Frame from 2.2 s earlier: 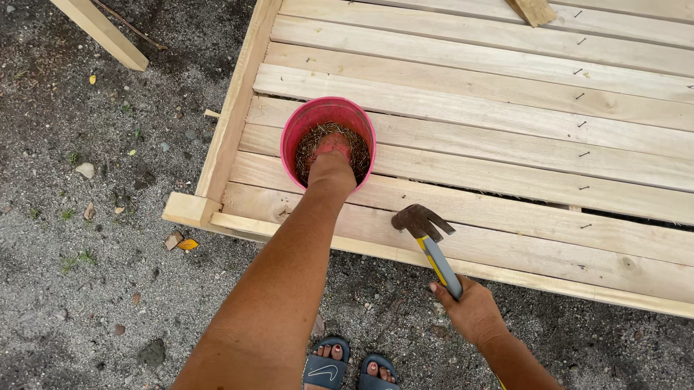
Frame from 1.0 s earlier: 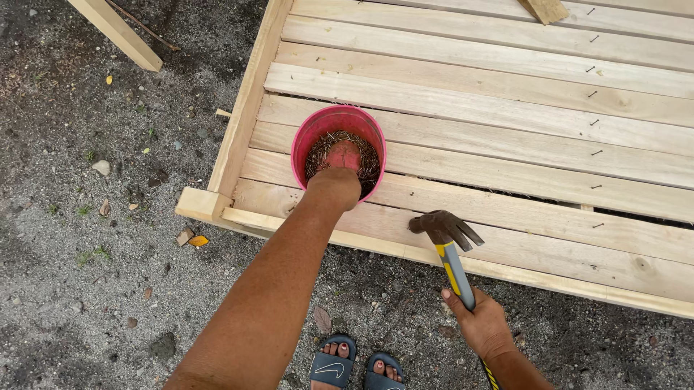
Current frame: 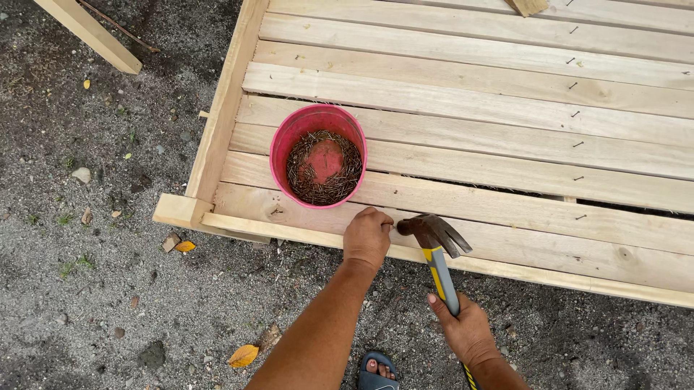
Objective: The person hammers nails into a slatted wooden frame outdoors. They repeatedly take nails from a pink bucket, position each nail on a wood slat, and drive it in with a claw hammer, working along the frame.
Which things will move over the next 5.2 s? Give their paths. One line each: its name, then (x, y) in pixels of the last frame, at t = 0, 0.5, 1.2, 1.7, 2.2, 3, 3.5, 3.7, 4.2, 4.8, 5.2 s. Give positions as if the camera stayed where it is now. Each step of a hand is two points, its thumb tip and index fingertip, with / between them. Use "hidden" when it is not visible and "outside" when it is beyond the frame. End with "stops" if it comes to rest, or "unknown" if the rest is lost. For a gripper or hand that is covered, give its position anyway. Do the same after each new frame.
claw hammer with grey and yellow handle: (439, 268) (437, 267) (452, 262) (446, 275) (428, 264) (428, 263) (428, 261) (428, 262) (439, 234) (439, 219) (438, 199)
pink bucket of nails: (319, 156) (319, 156) (319, 156) (319, 156) (319, 156) (319, 156) (319, 156) (319, 156) (313, 132) stops
left hand: (389, 225)/(390, 225) (390, 226)/(390, 225) (366, 230)/(371, 224) (368, 231)/(373, 225) (369, 231)/(374, 227) (368, 231)/(374, 227) (376, 228)/(380, 225) (368, 203)/(375, 193) (355, 172)/(352, 153) (322, 172)/(322, 169) (327, 147)/(330, 146)
right hand: (428, 294)/(437, 312) (427, 294)/(437, 311) (430, 280)/(435, 290) (425, 293)/(433, 309) (423, 293)/(437, 306) (423, 284)/(443, 305) (422, 284)/(438, 301) (419, 287)/(432, 302) (428, 259)/(441, 277) (430, 244)/(445, 262) (422, 217)/(436, 242)

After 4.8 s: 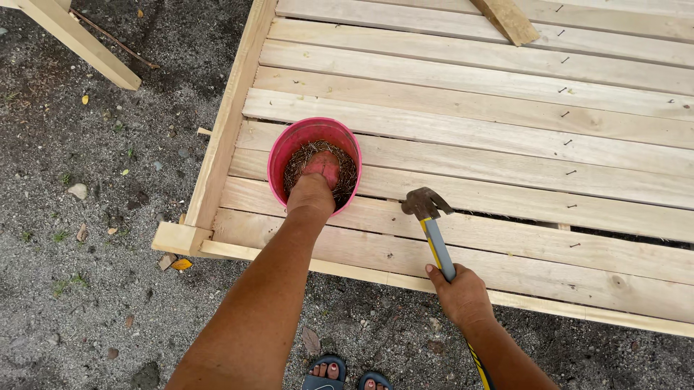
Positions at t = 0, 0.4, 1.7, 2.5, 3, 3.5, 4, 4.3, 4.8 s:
claw hammer with grey and yellow handle: (436, 241) (435, 222) (428, 206) (424, 207) (424, 207) (427, 207) (435, 228) stops
small metal nail: hidden hidden hidden hidden (325, 166) (325, 165) (398, 185) (391, 191) (394, 195)
left hand: (321, 193)/(320, 189) (325, 170)/(328, 168) (336, 165)/(333, 163) (327, 189)/(336, 184) (324, 169)/(327, 167) (323, 166)/(326, 161) (395, 187)/(396, 184) (388, 191)/(389, 190) (390, 197)/(391, 195)
right hand: (427, 266)/(442, 283) (419, 240)/(434, 264) (414, 221)/(424, 243) (409, 223)/(417, 247) (409, 224)/(417, 248) (414, 227)/(422, 250) (424, 253)/(437, 277) stops

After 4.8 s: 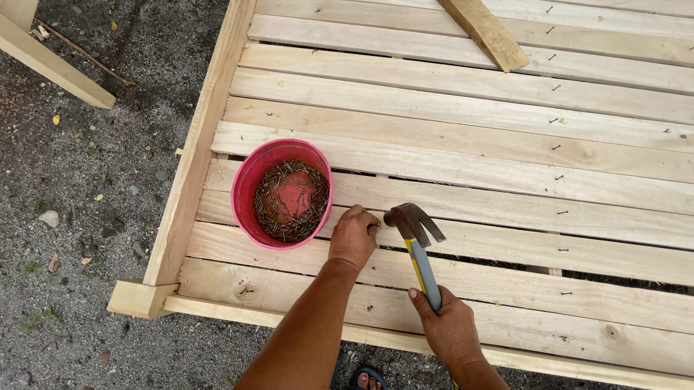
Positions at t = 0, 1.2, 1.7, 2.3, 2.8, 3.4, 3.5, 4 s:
claw hammer with grey and yellow handle: (421, 264) (415, 262) (420, 265) (430, 237) (430, 238) (428, 242) (427, 243) (426, 236)
small metal nail: hidden hidden hidden (314, 193) (311, 169) (382, 191) (382, 192) (385, 196)
left hand: (375, 227)/(376, 225) (316, 206)/(325, 184) (317, 201)/(319, 200) (312, 193)/(318, 182) (314, 170)/(309, 152) (381, 187)/(383, 185) (381, 189)/(381, 188) (383, 198)/(384, 196)
right hand: (409, 290)/(423, 309) (405, 292)/(423, 310) (409, 290)/(422, 304) (417, 259)/(428, 280) (417, 259)/(430, 277) (415, 263)/(426, 286) stops

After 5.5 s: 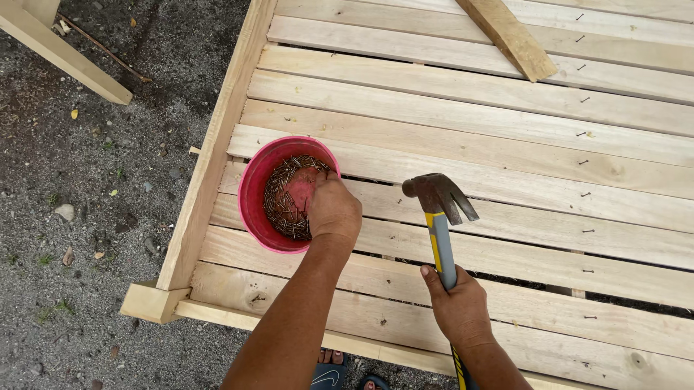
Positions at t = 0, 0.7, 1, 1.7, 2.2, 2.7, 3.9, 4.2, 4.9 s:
claw hammer with grey and yellow handle: (441, 239) (442, 224) (459, 215) (458, 220) (457, 222) (447, 245) (442, 215) (441, 215) (434, 215)
pink bucket of nails: (288, 195) (292, 142) stops
small metal nail: hidden hidden hidden hidden hidden (294, 158) (401, 171) (401, 169) (399, 175)
left hand: (342, 195)/(336, 184) (313, 168)/(304, 162) (309, 173)/(297, 164) (313, 163)/(313, 159) (315, 166)/(318, 161) (299, 161)/(300, 162) (396, 172)/(399, 171) (396, 172)/(398, 171) (392, 180)/(396, 178)
right hand: (422, 267)/(435, 288) (429, 252)/(443, 273) (438, 236)/(449, 262) (441, 242)/(452, 267) (442, 244)/(452, 269) (434, 268)/(446, 287) (429, 236)/(440, 254) stops

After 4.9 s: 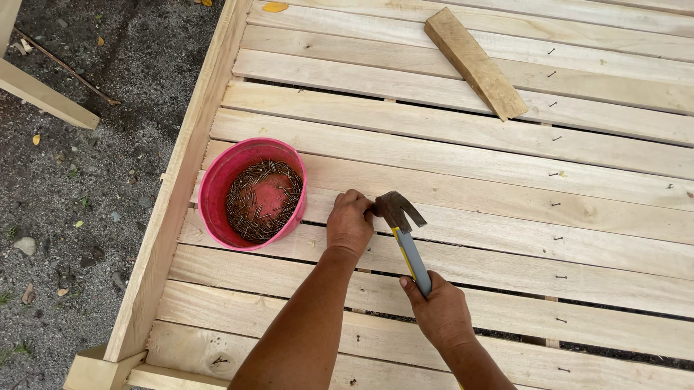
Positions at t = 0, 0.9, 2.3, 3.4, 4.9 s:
claw hammer with grey and yellow handle: (410, 252) (408, 240) (432, 222) (429, 227) (421, 228)
small metal nail: hidden hidden hidden (282, 178) (379, 186)
left hand: (368, 213)/(372, 210) (353, 220)/(361, 213) (293, 199)/(306, 183) (281, 172)/(285, 173) (376, 188)/(378, 187)
right hand: (399, 278)/(417, 293) (396, 270)/(410, 290) (417, 245)/(430, 269) (415, 248)/(428, 272) (406, 251)/(417, 272)

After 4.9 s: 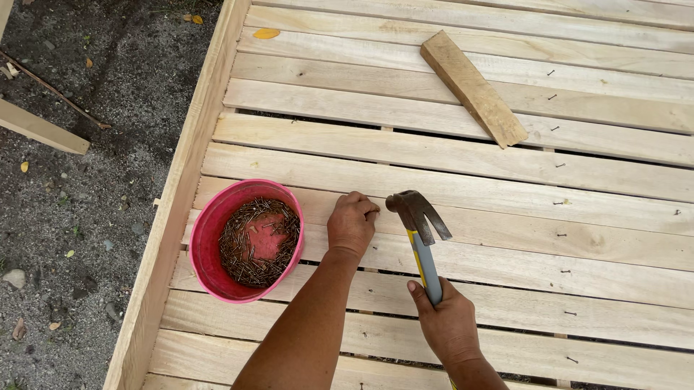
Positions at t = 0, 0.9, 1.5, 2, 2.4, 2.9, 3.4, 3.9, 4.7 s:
claw hammer with grey and yellow handle: (423, 257) (428, 243) (421, 235) (420, 246) (437, 227) stops
pink bucket of nails: (247, 241) (249, 240) (269, 168) stops
left hand: (375, 213)/(377, 212) (315, 190)/(286, 184) (309, 161)/(306, 141) (299, 185)/(303, 177) (300, 180)/(302, 180) (305, 189)/(308, 157) (301, 188)/(302, 167) (291, 193)/(294, 191) (292, 194)/(276, 184)
right hand: (408, 282)/(420, 302) (403, 266)/(417, 293) (406, 264)/(419, 289) (401, 268)/(415, 288) (421, 250)/(433, 274) stops

